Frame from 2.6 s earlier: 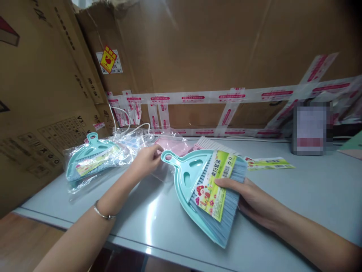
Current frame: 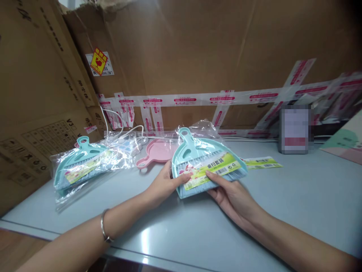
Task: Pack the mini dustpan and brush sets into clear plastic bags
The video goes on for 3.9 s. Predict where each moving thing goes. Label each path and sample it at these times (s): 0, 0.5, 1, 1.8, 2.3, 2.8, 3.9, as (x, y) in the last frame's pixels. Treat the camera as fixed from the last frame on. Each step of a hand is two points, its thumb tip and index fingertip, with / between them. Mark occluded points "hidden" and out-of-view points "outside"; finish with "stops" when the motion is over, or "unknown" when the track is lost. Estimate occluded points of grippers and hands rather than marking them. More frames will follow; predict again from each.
teal dustpan and brush set with label: (205, 163) (197, 162) (197, 169) (192, 157) (193, 155) stops
clear plastic bag: (198, 147) (193, 143) (195, 157) (192, 157) (193, 155) (196, 156) (193, 151)
left hand: (192, 173)/(185, 159) (185, 171)/(179, 156) (182, 169)/(180, 163) (185, 176)/(180, 155) (175, 161)/(168, 167) (186, 181)/(181, 154) (173, 159)/(166, 167)
right hand: (206, 169)/(207, 158) (214, 160)/(219, 163) (209, 167)/(208, 164) (208, 167)/(214, 169) (210, 164)/(223, 181) (213, 163)/(223, 174) (211, 166)/(212, 173)

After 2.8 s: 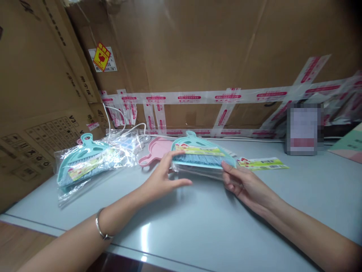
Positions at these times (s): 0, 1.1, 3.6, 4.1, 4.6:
teal dustpan and brush set with label: (200, 153) (198, 152) (345, 187) stops
clear plastic bag: (200, 155) (198, 150) (341, 185) stops
pink dustpan: (158, 150) (158, 150) (163, 152) (158, 145) (193, 195)
left hand: (190, 180)/(185, 153) (177, 158)/(169, 166) (154, 165)/(153, 159) (144, 149)/(143, 142) (161, 170)/(171, 161)
right hand: (218, 162)/(228, 174) (216, 166)/(217, 173) unknown

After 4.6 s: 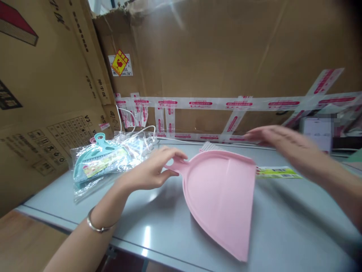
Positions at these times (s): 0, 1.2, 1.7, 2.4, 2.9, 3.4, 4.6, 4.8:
pink dustpan: (219, 195) (206, 182) (205, 183) (196, 181) (200, 186) (206, 194) (225, 214) (224, 213)
pink brush with white bristles: (208, 147) (224, 155) (228, 156) (219, 189) (217, 188) (218, 189) (224, 199) (223, 198)
left hand: (177, 171)/(188, 163) (191, 165)/(192, 162) (190, 165)/(193, 162) (195, 160)/(200, 165) (208, 177)/(206, 167) (207, 171)/(210, 174) (213, 180)/(213, 190) (210, 176)/(212, 186)
right hand: (267, 131)/(252, 135) (215, 172)/(207, 168) (231, 160)/(224, 156) (223, 169)/(218, 170) (218, 168)/(220, 169) (215, 165)/(210, 171) (210, 165)/(213, 174) (209, 167)/(215, 175)

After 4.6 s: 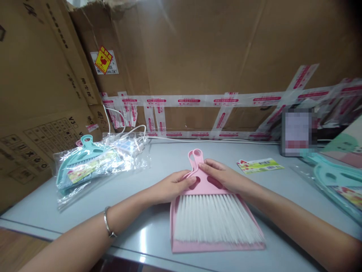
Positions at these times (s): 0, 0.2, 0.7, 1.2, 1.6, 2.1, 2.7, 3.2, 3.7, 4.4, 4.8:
pink dustpan: (210, 210) (210, 209) (193, 196) (200, 199) (206, 204) (206, 204) (203, 202) (199, 198) (196, 194) (196, 184) (197, 187)
pink brush with white bristles: (208, 196) (208, 196) (234, 183) (200, 193) (202, 193) (200, 194) (200, 193) (196, 190) (193, 185) (194, 175) (195, 177)
yellow-green label card: (260, 165) (260, 165) (260, 165) (260, 165) (260, 165) (260, 165) (255, 164) (253, 164) (254, 145) (198, 186) (200, 188)
left hand: (199, 177)/(201, 187) (197, 174)/(200, 184) (187, 164)/(195, 169) (200, 178)/(198, 174) (194, 172)/(194, 180) (192, 171)/(185, 183) (191, 171)/(184, 182) (188, 169)/(182, 180) (187, 167)/(183, 176) (190, 167)/(191, 166) (195, 183)/(192, 168)
right hand: (196, 163)/(201, 171) (196, 165)/(203, 172) (226, 146)/(230, 156) (197, 164)/(197, 158) (196, 166)/(198, 174) (196, 168)/(203, 180) (225, 157)/(222, 153) (251, 163)/(261, 163) (248, 149)/(251, 148) (201, 185)/(201, 189) (196, 186)/(207, 183)

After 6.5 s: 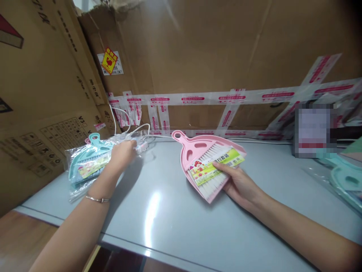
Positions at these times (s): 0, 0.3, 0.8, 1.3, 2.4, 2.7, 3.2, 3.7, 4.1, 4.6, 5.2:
pink dustpan: (209, 163) (234, 145) (238, 146) (218, 176) (206, 167) (211, 161) (205, 163) (205, 160) (200, 160) (198, 166) (198, 161)
pink brush with white bristles: (205, 159) (230, 140) (232, 141) (209, 170) (201, 161) (207, 156) (201, 157) (201, 154) (196, 154) stops
yellow-green label card: (217, 167) (245, 150) (248, 148) (225, 174) (214, 171) (219, 166) (212, 171) (214, 177) (201, 166) (198, 167) (197, 161)
clear plastic bag: (136, 145) (170, 165) (176, 169) (167, 151) (189, 146) (197, 148) (196, 148) (195, 143) (194, 145) (194, 152) (196, 157)
left hand: (133, 149)/(135, 147) (162, 159)/(168, 162) (163, 160)/(167, 161) (164, 154)/(164, 156) (180, 155)/(184, 158) (193, 168)/(196, 165) (196, 171)/(189, 166) (199, 178)/(193, 162) (186, 163)/(183, 159) (184, 160)/(184, 161) (189, 174)/(186, 161)
right hand: (211, 162)/(211, 156) (235, 147)/(236, 138) (239, 145)/(241, 136) (217, 168)/(212, 164) (209, 167)/(207, 160) (212, 163)/(212, 156) (204, 165)/(206, 158) (205, 169)/(205, 160) (215, 159)/(214, 161) (211, 167)/(208, 164) (211, 173)/(206, 163)

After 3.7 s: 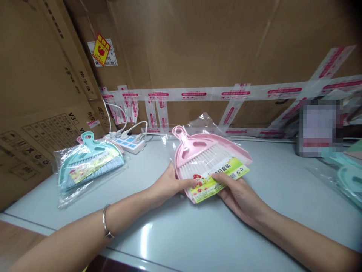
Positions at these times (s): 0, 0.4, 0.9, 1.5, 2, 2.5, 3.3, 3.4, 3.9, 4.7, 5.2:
pink dustpan: (208, 162) (203, 161) (201, 168) (201, 163) (201, 151) (198, 149) (198, 148) (199, 148) (199, 150) (189, 158) (202, 164)
pink brush with white bristles: (204, 155) (199, 155) (198, 160) (199, 157) (199, 145) (197, 144) (197, 142) (197, 142) (198, 144) (186, 152) (199, 160)
yellow-green label card: (218, 180) (204, 168) (201, 169) (200, 163) (202, 149) (200, 155) (200, 154) (201, 155) (201, 157) (193, 165) (216, 163)
clear plastic bag: (199, 144) (197, 146) (198, 153) (200, 159) (201, 153) (200, 151) (199, 146) (200, 146) (200, 149) (193, 166) (183, 149)
left hand: (203, 183)/(195, 163) (188, 164)/(184, 160) (185, 161)/(185, 162) (192, 177)/(188, 162) (192, 195)/(180, 138) (179, 157)/(179, 155) (175, 154)/(172, 160) (181, 158)/(176, 161) (181, 162)/(177, 148) (174, 150)/(172, 151) (155, 137)/(161, 152)
right hand: (209, 172)/(208, 161) (220, 161)/(217, 162) (216, 169)/(211, 165) (216, 177)/(209, 165) (220, 161)/(221, 173) (223, 185)/(229, 142) (223, 165)/(213, 161) (228, 159)/(224, 143) (223, 165)/(223, 149) (229, 163)/(222, 155) (216, 166)/(232, 163)

